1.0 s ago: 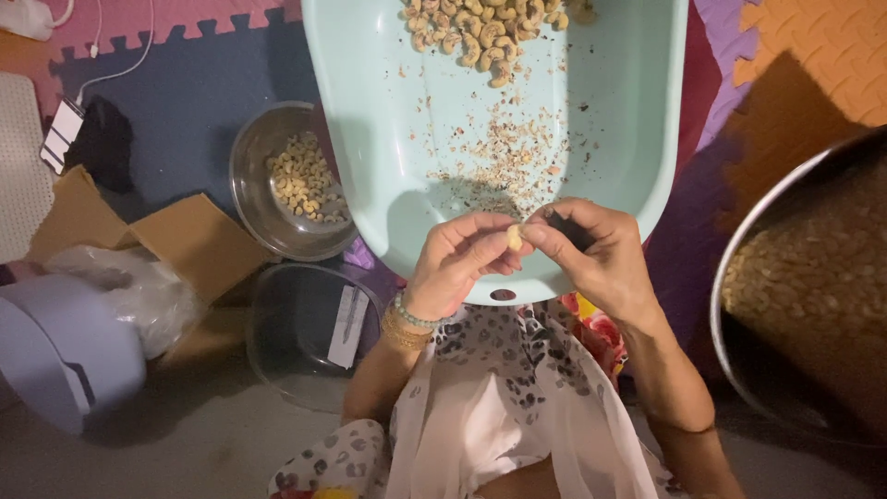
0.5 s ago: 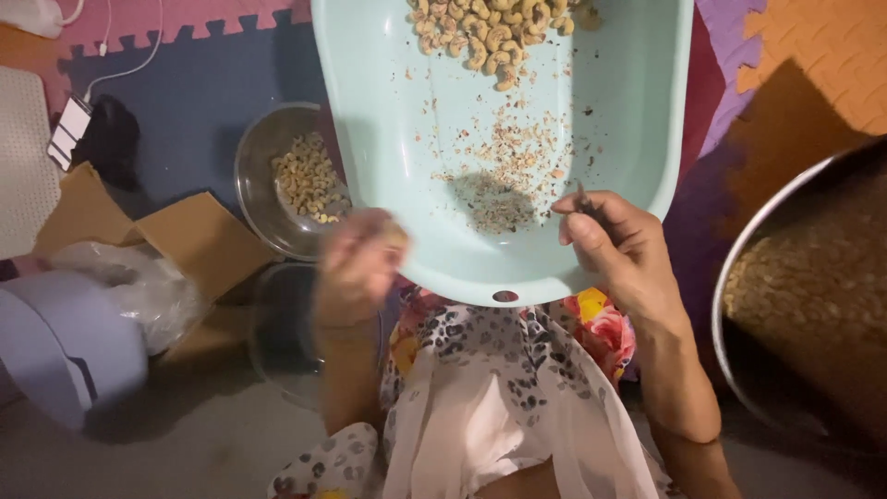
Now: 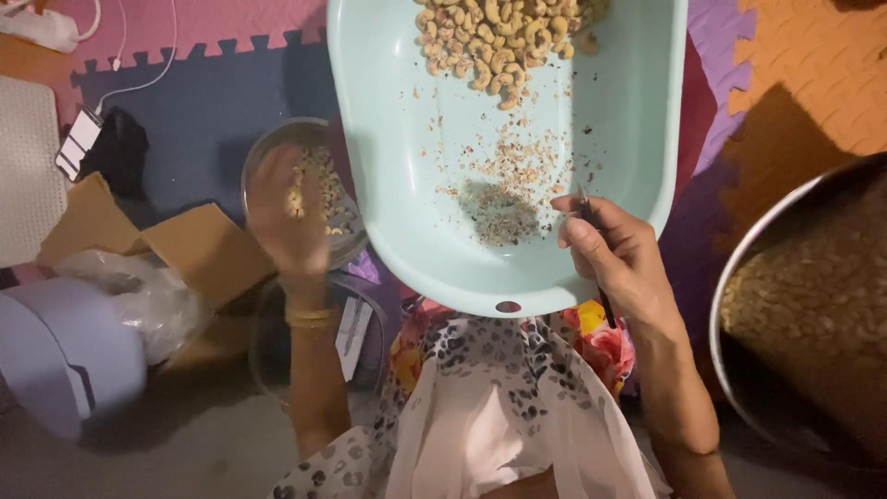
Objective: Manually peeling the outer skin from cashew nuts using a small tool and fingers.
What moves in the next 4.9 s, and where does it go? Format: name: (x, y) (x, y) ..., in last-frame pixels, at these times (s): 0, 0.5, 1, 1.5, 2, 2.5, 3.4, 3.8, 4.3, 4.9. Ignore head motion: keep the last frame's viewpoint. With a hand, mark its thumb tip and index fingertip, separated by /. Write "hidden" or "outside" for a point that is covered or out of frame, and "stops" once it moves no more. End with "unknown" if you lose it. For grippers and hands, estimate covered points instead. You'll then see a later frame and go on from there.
small peeling knife: (585, 208) (598, 198) (602, 199) (610, 208) (606, 218) (589, 225) (559, 239) (554, 230) (563, 218) (548, 226)
cashew nut with skin patches: hidden hidden (560, 189) (559, 206) (555, 214) (551, 215) (549, 217) (541, 211) (536, 216) (535, 209)
left hand: (311, 170)/(289, 144) (505, 84)/(505, 83) (537, 205)/(548, 193) (535, 217)/(553, 189) (533, 216)/(552, 194) (535, 233)/(549, 201) (531, 240)/(544, 210) (529, 237)/(535, 208) (529, 237)/(533, 207) (526, 234)/(526, 204)
right hand: (574, 224)/(556, 212) (585, 215)/(567, 195) (563, 197)/(564, 183) (576, 210)/(571, 202) (581, 215)/(577, 202) (596, 233)/(580, 218) (571, 245)/(565, 232) (561, 238)/(558, 228) (570, 223)/(565, 212) (559, 232)/(556, 219)

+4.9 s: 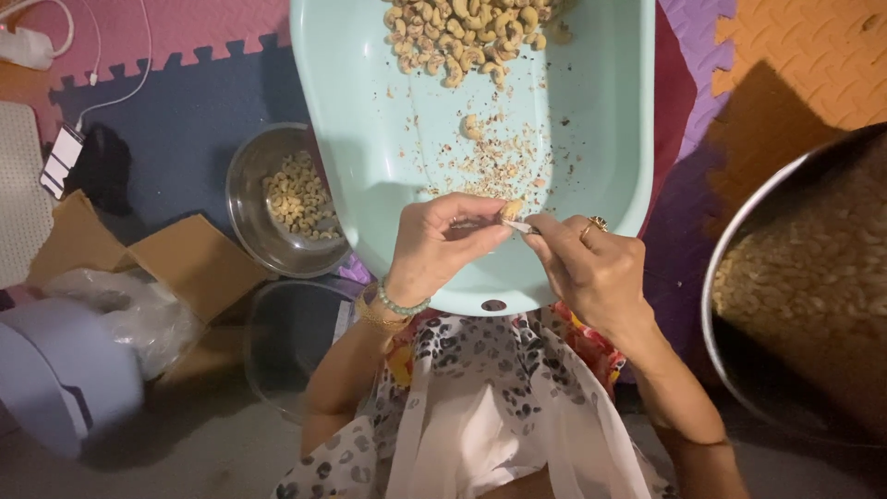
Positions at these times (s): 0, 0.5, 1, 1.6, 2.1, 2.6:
small peeling knife: (525, 227) (526, 226) (530, 208) (522, 230) (536, 209) (524, 233)
right hand: (537, 233)/(533, 220) (535, 233)/(528, 230) (545, 214)/(542, 205) (533, 238)/(532, 229) (548, 214)/(543, 212) (529, 245)/(521, 229)

